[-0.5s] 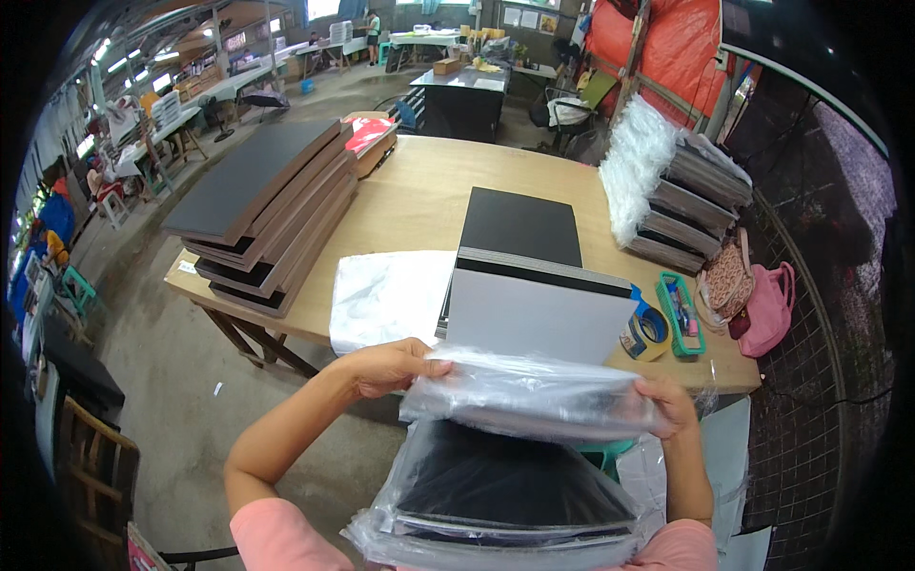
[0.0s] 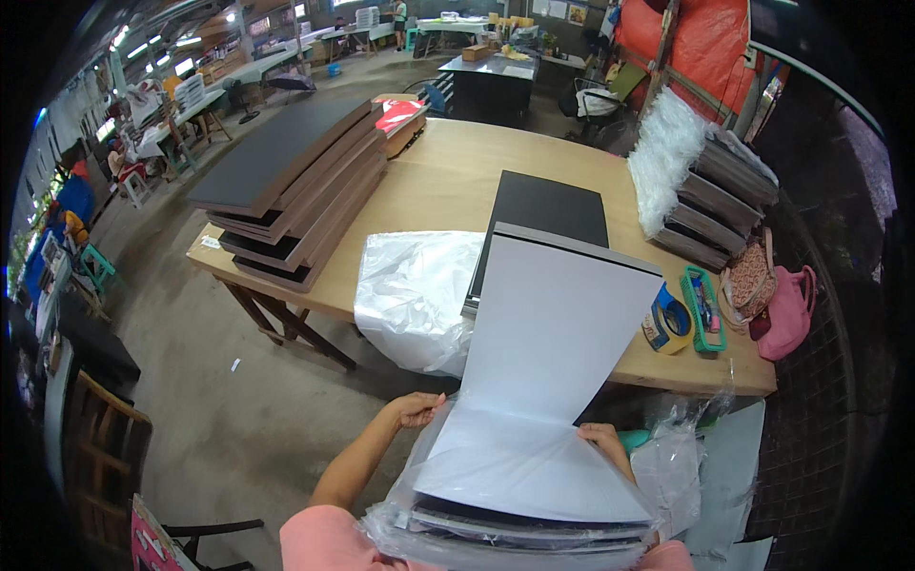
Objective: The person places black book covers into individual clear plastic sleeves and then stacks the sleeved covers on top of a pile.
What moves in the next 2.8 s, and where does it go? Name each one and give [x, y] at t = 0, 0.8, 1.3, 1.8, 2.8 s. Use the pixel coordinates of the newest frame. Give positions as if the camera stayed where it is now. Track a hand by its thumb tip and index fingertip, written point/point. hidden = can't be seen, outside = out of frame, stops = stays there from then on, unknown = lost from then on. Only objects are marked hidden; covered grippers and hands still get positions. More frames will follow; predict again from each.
clear plastic sleeve: [515, 485] [518, 464] stops
clear plastic sleeve: [417, 300] [425, 291] [423, 272] [422, 270] [422, 283]
left hand: [439, 396]/[440, 405] [396, 222]/[390, 232] [432, 258]/[424, 244] [432, 234]/[429, 196] [440, 214]/[425, 210]
right hand: [579, 435]/[579, 439] [599, 381]/[606, 360] [453, 233]/[457, 213] [457, 240]/[439, 214] [424, 179]/[423, 165]

